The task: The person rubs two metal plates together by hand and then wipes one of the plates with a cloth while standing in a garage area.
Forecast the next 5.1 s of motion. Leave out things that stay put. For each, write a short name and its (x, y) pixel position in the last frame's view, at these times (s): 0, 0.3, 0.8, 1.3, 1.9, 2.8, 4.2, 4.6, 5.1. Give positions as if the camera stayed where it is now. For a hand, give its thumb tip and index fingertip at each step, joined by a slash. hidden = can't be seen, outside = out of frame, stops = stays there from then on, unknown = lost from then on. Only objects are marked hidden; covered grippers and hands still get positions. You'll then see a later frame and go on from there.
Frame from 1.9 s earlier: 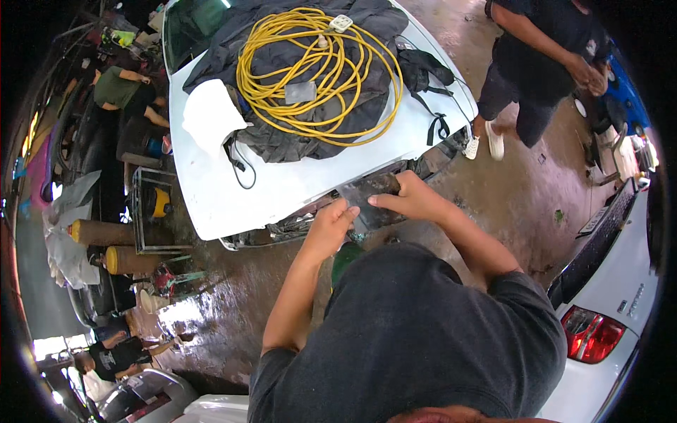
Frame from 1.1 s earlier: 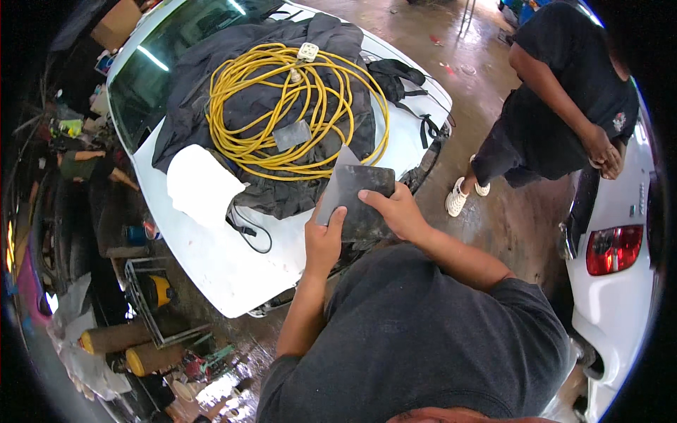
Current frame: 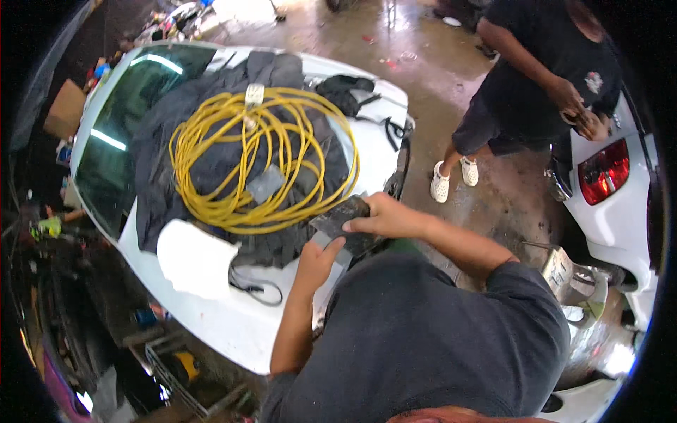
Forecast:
dark gray metal plate: (345, 223) (360, 213) (354, 206) (349, 216) (341, 224) (338, 234) (388, 223) (378, 233) (378, 234)
light silver metal plate: (332, 247) (319, 206) (319, 203) (326, 203) (326, 215) (319, 226) (334, 229) (345, 205) (352, 208)
left hand: (340, 242)/(338, 229) (315, 221)/(310, 206) (320, 228)/(314, 206) (312, 231)/(301, 216) (332, 234)/(321, 235) (322, 240)/(316, 237) (337, 242)/(334, 230) (355, 231)/(347, 218) (357, 234)/(353, 217)
right hand: (349, 228)/(349, 219) (360, 203)/(352, 197) (358, 196)/(349, 192) (350, 205)/(344, 209) (347, 230)/(345, 226) (349, 238)/(348, 231) (387, 206)/(382, 210) (378, 221)/(375, 223) (377, 225)/(384, 232)

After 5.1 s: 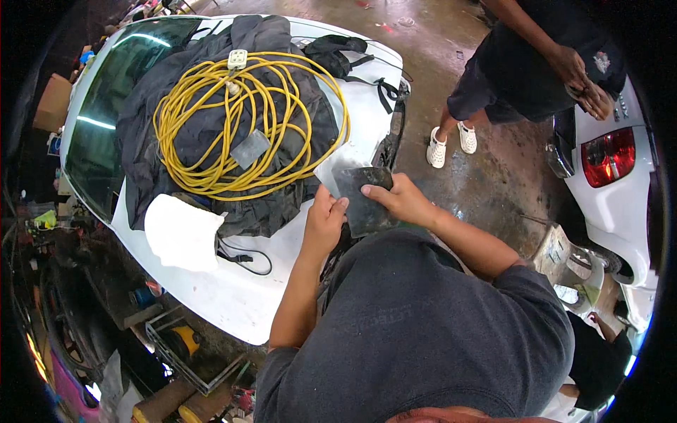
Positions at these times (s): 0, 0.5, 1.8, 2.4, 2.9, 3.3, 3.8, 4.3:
dark gray metal plate: (366, 199) (369, 186) (364, 189) (370, 184) (370, 184) (362, 172) (324, 213) (361, 211)
light silver metal plate: (338, 171) (325, 176) (327, 187) (333, 186) (362, 226) (352, 218) (357, 219) (393, 210)
left hand: (343, 199)/(340, 180) (339, 205)/(331, 175) (340, 198)/(336, 177) (345, 203)/(342, 184) (355, 206)/(356, 187) (339, 211)/(338, 201) (314, 229)/(317, 207) (348, 226)/(356, 205)
right hand: (365, 189)/(373, 197) (370, 170)/(365, 174) (364, 175)/(362, 184) (372, 170)/(366, 174) (369, 176)/(368, 177) (379, 160)/(364, 164) (385, 167)/(380, 163) (402, 183)/(386, 186)

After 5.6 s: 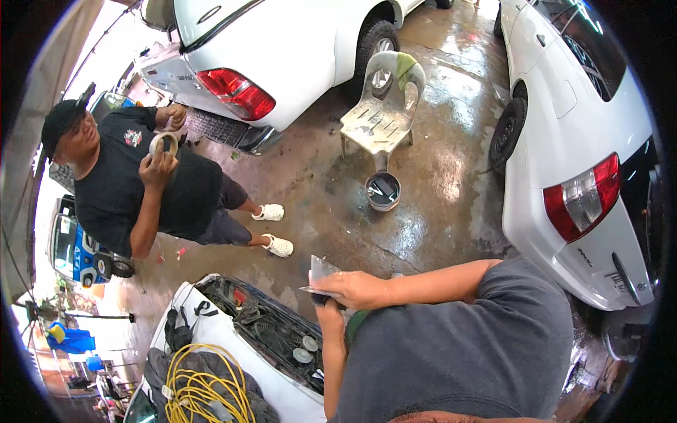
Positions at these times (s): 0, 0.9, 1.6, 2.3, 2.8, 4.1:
dark gray metal plate: (323, 275) (330, 292) (335, 284) (343, 301) (317, 290) (349, 225)
light silver metal plate: (319, 292) (334, 276) (341, 319) (359, 250) (367, 291) (363, 226)
left hand: (340, 301)/(322, 278) (330, 290)/(322, 275) (354, 296)/(334, 277) (353, 311)/(335, 294) (320, 302)/(313, 291) (393, 329)/(361, 279)
right hand: (332, 287)/(316, 279) (345, 281)/(331, 274) (355, 308)/(335, 301) (354, 239)/(351, 225) (354, 280)/(346, 259) (379, 218)/(369, 220)

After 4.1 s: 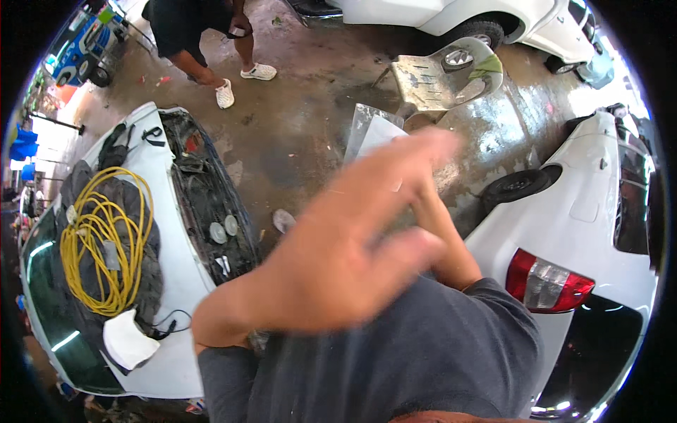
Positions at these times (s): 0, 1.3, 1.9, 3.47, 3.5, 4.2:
dark gray metal plate: (367, 127) (234, 149) (205, 156) (432, 159) (449, 162) (529, 159)
light silver metal plate: (380, 137) (243, 177) (121, 246) hidden hidden hidden
left hand: (425, 241)/(431, 153) (245, 197)/(252, 189) (133, 247)/(133, 242) (344, 137)/(348, 132) (359, 141)/(361, 136) (497, 155)/(491, 164)
right hand: (401, 142)/(389, 137) (259, 163)/(256, 158) (219, 138)/(218, 133) (450, 158)/(422, 127) (468, 165)/(439, 130) (535, 166)/(528, 153)

